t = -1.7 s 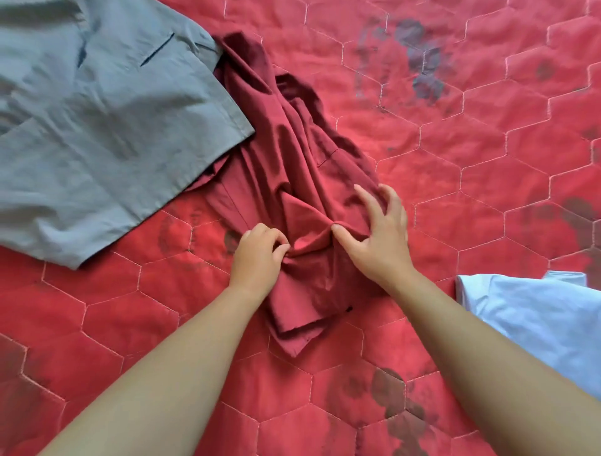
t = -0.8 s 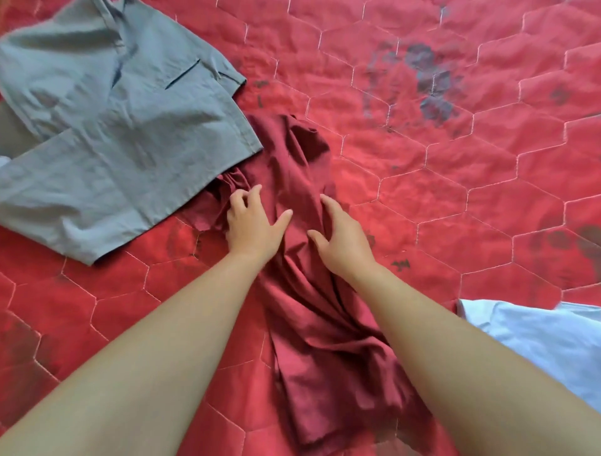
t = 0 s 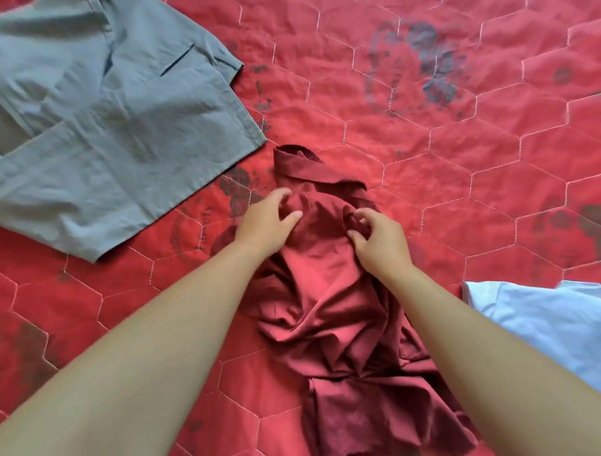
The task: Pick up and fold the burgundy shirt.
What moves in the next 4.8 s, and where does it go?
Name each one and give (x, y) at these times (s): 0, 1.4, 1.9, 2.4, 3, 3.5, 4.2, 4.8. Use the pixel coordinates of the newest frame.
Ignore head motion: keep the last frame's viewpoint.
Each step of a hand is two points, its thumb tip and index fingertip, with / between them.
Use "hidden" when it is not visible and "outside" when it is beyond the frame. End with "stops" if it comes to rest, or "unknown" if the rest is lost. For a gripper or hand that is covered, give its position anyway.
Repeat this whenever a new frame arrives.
burgundy shirt: (333, 306) (319, 313) hidden hidden hidden hidden hidden hidden
left hand: (300, 212)/(290, 191) (238, 217)/(230, 219) unknown
right hand: (351, 232)/(350, 214) (283, 203)/(282, 190) unknown

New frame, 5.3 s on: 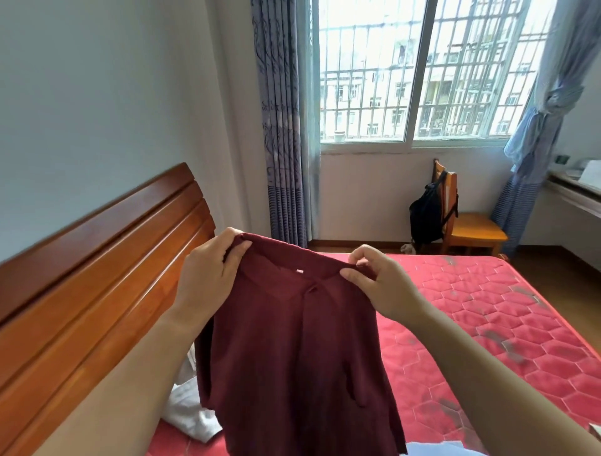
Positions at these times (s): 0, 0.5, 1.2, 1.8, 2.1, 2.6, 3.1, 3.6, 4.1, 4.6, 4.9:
burgundy shirt: (296, 357) (299, 365) (339, 381) (306, 334) (315, 345) (366, 357) (441, 376) (420, 393) (408, 407) (346, 411) (342, 432)
left hand: (246, 241)/(247, 240) (251, 265)/(254, 263) (292, 249)/(290, 261) (314, 218)/(326, 212) (308, 284)/(303, 279) (339, 310)/(339, 314) (372, 346)/(376, 354) (342, 382)/(350, 379) (342, 382)/(339, 383) (304, 366)/(299, 353) (322, 428)/(319, 419)
right hand: (339, 273)/(349, 270) (352, 288)/(356, 286) (339, 259)/(342, 256) (321, 236)/(325, 217) (320, 222)/(320, 217) (380, 237)/(377, 229) (498, 257)/(495, 250) (467, 288)/(466, 284) (469, 279)/(466, 275) (359, 316)/(374, 305) (346, 409)/(349, 397)

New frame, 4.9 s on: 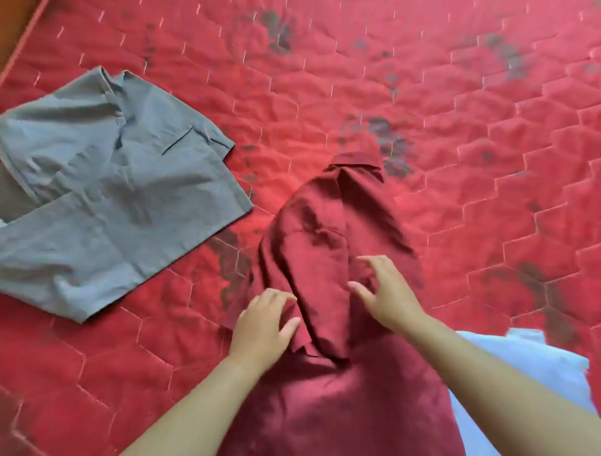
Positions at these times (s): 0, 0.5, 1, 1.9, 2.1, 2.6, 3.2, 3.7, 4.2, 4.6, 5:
burgundy shirt: (338, 324) (339, 327) (319, 330) (317, 330) (318, 335) (323, 362) (318, 379) (322, 388) (351, 413) (380, 449) (356, 379)
left hand: (300, 318)/(295, 298) (310, 305)/(308, 299) (211, 275)/(218, 271) (238, 276)/(223, 257) (262, 315)/(248, 280) outside/(213, 425) outside outside outside outside outside
right hand: (349, 285)/(357, 262) (359, 308)/(364, 290) (312, 304)/(321, 286) (340, 336)/(358, 302) (370, 384)/(382, 355) outside outside outside outside outside outside

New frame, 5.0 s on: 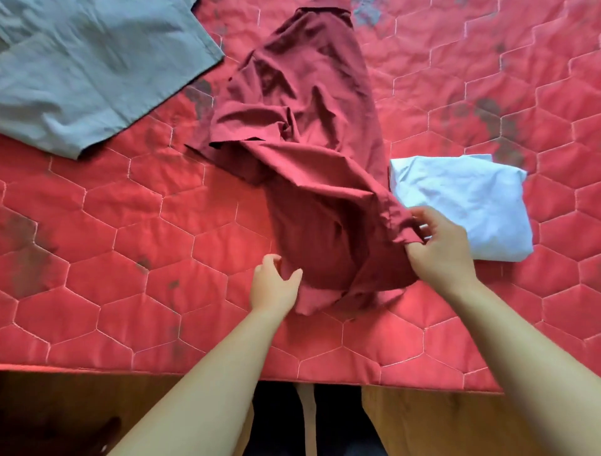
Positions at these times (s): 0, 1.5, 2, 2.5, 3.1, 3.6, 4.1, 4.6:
burgundy shirt: (315, 169) (286, 182) (281, 196) (265, 208) (276, 198) (279, 156) (277, 108) (273, 132)
left hand: (299, 271)/(280, 259) (235, 287)/(227, 275) (209, 297)/(207, 286) (210, 295)/(211, 288) (233, 139)/(226, 138) (240, 65)/(232, 64) (276, 132)/(278, 106) (262, 247)/(263, 224)
right hand: (401, 233)/(394, 218) (299, 255)/(329, 247) (404, 233)/(407, 229) (263, 296)/(272, 280) (315, 143)/(325, 136) (345, 81)/(350, 66) (328, 146)/(337, 135) (319, 237)/(335, 224)

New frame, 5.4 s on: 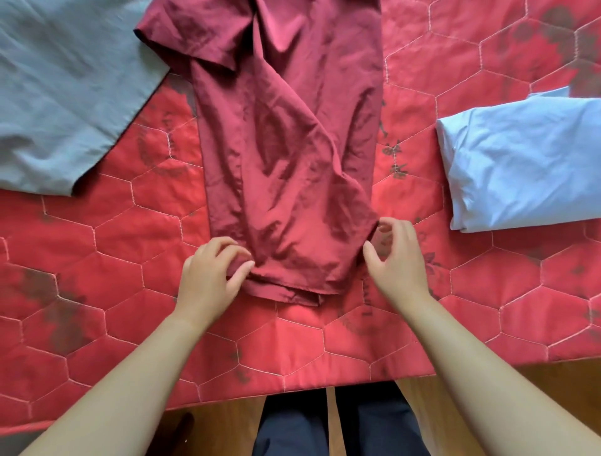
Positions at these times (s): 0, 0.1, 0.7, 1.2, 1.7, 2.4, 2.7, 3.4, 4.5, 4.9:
burgundy shirt: (286, 127) (286, 128) (294, 134) (296, 143) (296, 138) (294, 140) (294, 142) (297, 113) (315, 101) (310, 118)
left hand: (249, 266)/(247, 258) (254, 252)/(251, 241) (275, 267)/(277, 227) (295, 288)/(298, 261) (292, 271)/(294, 269) (250, 237)/(231, 200) (251, 253)/(246, 217) (187, 41)/(168, 39) (283, 34)/(283, 19) (281, 91)/(275, 60)
right hand: (365, 244)/(373, 226) (358, 250)/(361, 233) (414, 270)/(409, 256) (340, 291)/(354, 271) (369, 275)/(361, 274) (327, 229)/(332, 204) (358, 216)/(354, 190) (282, 56)/(287, 24) (364, 84)/(379, 62) (312, 87)/(312, 53)

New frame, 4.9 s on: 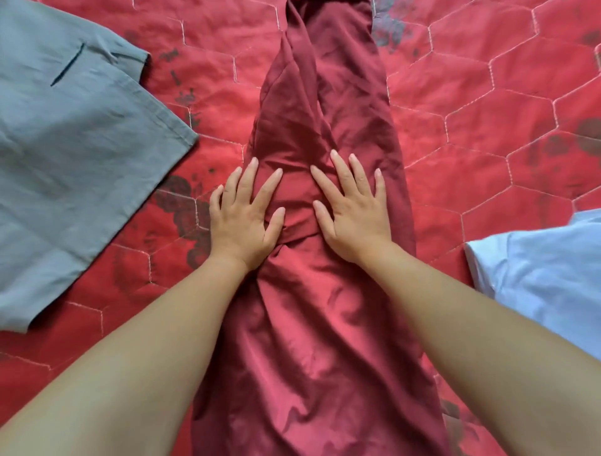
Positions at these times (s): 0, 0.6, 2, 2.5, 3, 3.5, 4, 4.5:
burgundy shirt: (315, 235) (317, 296) (311, 191) (304, 294) (317, 291) (321, 272) (315, 274) (314, 274)
left hand: (281, 210)/(275, 173) (262, 429)/(216, 376) (276, 261)/(245, 229) (254, 332)/(244, 277) (256, 190)/(219, 173) (252, 178)/(226, 133) (291, 344)/(295, 299) (253, 413)/(266, 376)
right hand: (317, 203)/(316, 166) (393, 426)/(421, 369) (373, 272)/(386, 232) (381, 314)/(350, 273) (366, 199)/(394, 174) (409, 173)/(440, 147) (354, 329)/(360, 292) (350, 392)/(351, 386)

